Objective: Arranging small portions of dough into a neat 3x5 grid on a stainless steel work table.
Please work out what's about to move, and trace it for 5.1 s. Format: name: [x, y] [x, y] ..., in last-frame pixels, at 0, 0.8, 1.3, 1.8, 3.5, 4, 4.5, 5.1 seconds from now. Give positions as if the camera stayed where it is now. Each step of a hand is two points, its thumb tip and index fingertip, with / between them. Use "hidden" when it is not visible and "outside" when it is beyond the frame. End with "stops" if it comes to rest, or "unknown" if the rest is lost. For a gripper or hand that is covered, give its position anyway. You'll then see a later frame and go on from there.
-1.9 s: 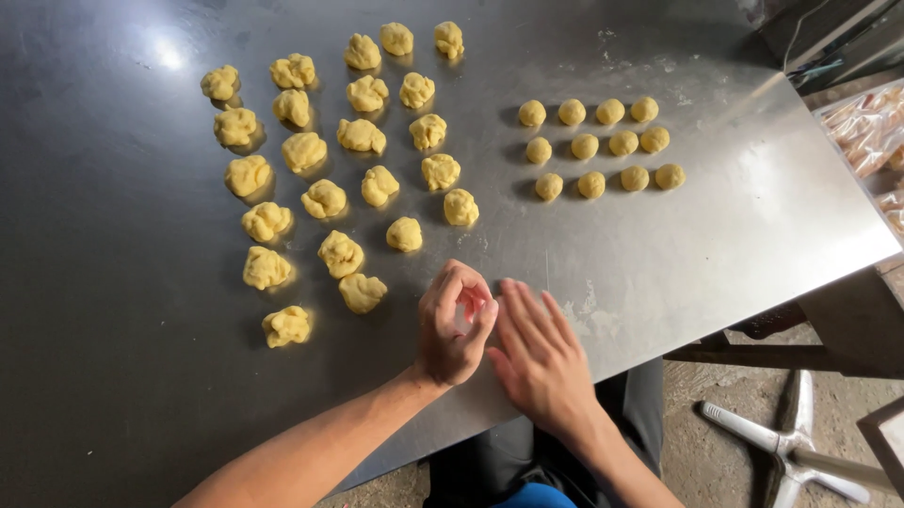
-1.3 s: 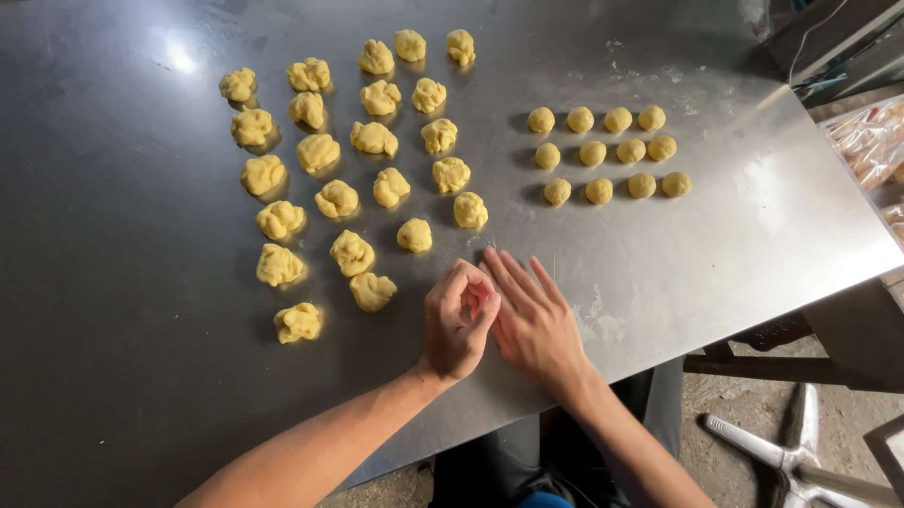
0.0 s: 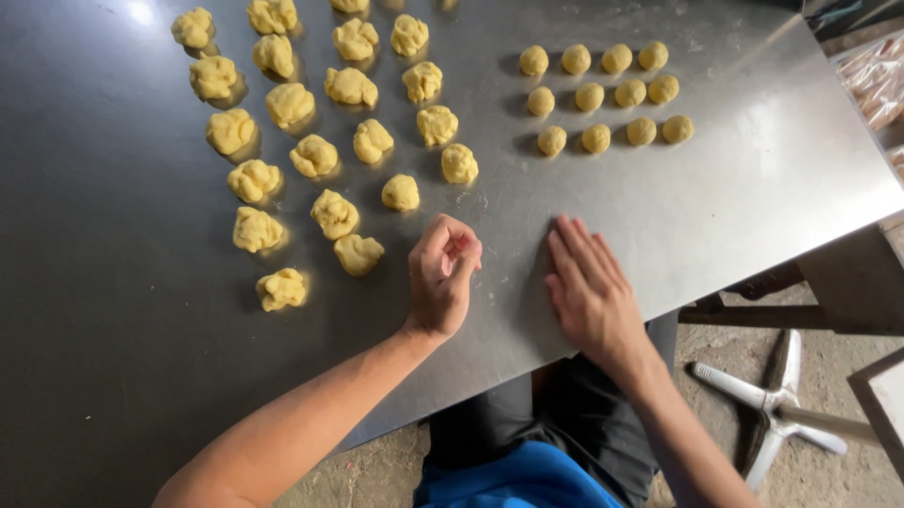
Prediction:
small smooth yellow dough ball: hidden hidden [582, 240] [578, 243] [484, 64] stops
rough yellow dough lump: outside outside outside outside outside outside outside [555, 276]
left hand: [476, 238]/[473, 254] [478, 239]/[475, 251] [481, 240]/[477, 250] [484, 238]/[479, 248] [491, 251]/[484, 263] [494, 264]/[486, 270] [491, 260]/[483, 272] [483, 245]/[485, 261]
right hand: [544, 270]/[543, 230] [508, 249]/[504, 215] [603, 249]/[601, 203] [582, 268]/[563, 233] [510, 48]/[502, 20] [436, 5]/outside [510, 17]/outside [538, 288]/[537, 247]

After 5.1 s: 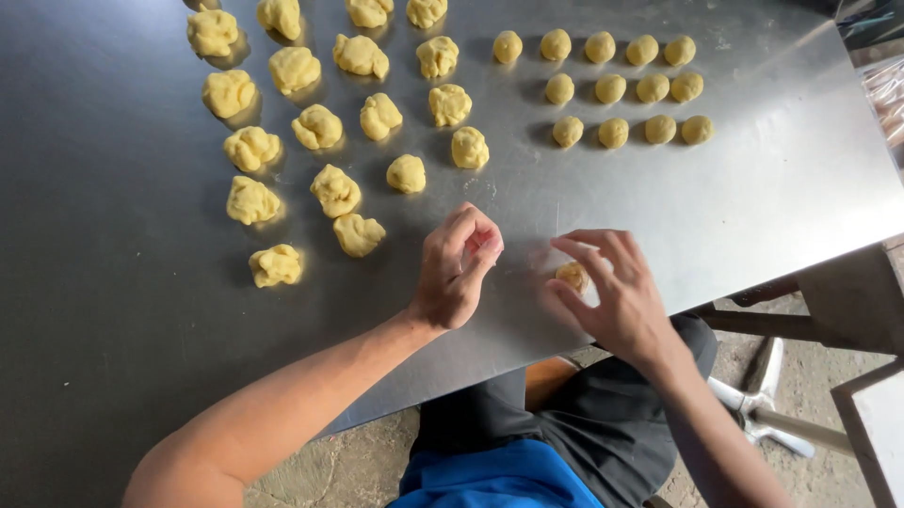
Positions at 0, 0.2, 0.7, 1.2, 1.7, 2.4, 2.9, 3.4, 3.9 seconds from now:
left hand: [494, 238]/[495, 254] [489, 233]/[490, 253] [479, 229]/[480, 253] [482, 230]/[481, 254] [482, 229]/[482, 256] [480, 231]/[478, 256] [475, 232]/[476, 264] [470, 227]/[480, 265] [462, 223]/[482, 260]
right hand: [545, 285]/[548, 242] [490, 283]/[497, 217] [475, 299]/[492, 225] [476, 286]/[498, 212] [480, 271]/[505, 202] [511, 282]/[532, 226] [514, 295]/[534, 238] [520, 309]/[544, 249] [526, 307]/[546, 248]

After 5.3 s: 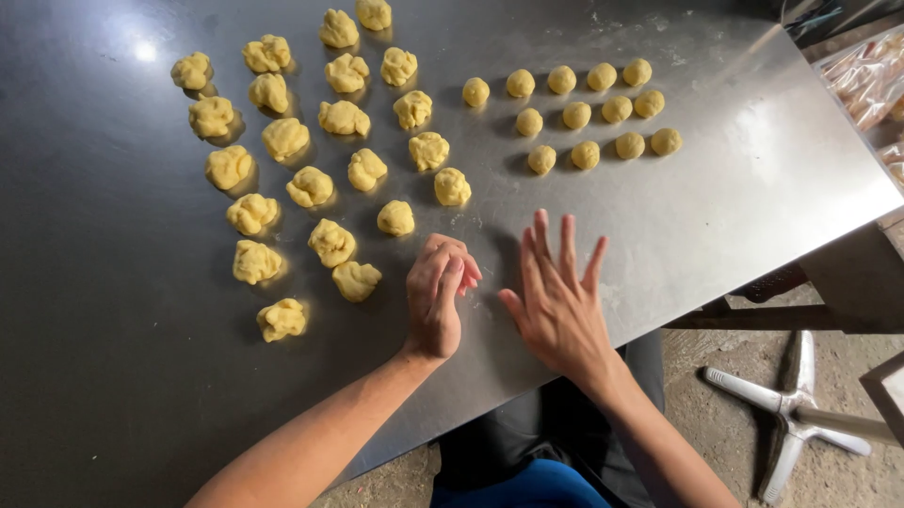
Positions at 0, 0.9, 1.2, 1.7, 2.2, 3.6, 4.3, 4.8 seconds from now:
left hand: [455, 258]/[476, 286] [468, 259]/[471, 281] [468, 259]/[472, 281] [465, 257]/[468, 274] [464, 257]/[466, 270] stops
right hand: [496, 294]/[525, 236] [462, 317]/[478, 255] [505, 328]/[531, 265] [521, 316]/[547, 252] [509, 319]/[536, 261] [523, 298]/[549, 237] [482, 323]/[505, 266] [483, 310]/[515, 255]

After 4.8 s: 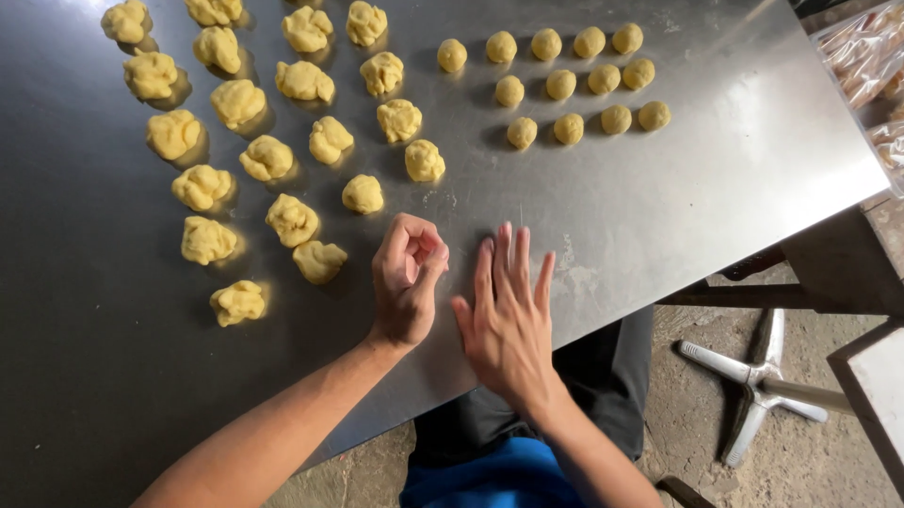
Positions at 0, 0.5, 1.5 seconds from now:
right hand: [457, 295]/[492, 238] [435, 307]/[454, 244] [452, 335]/[463, 256]

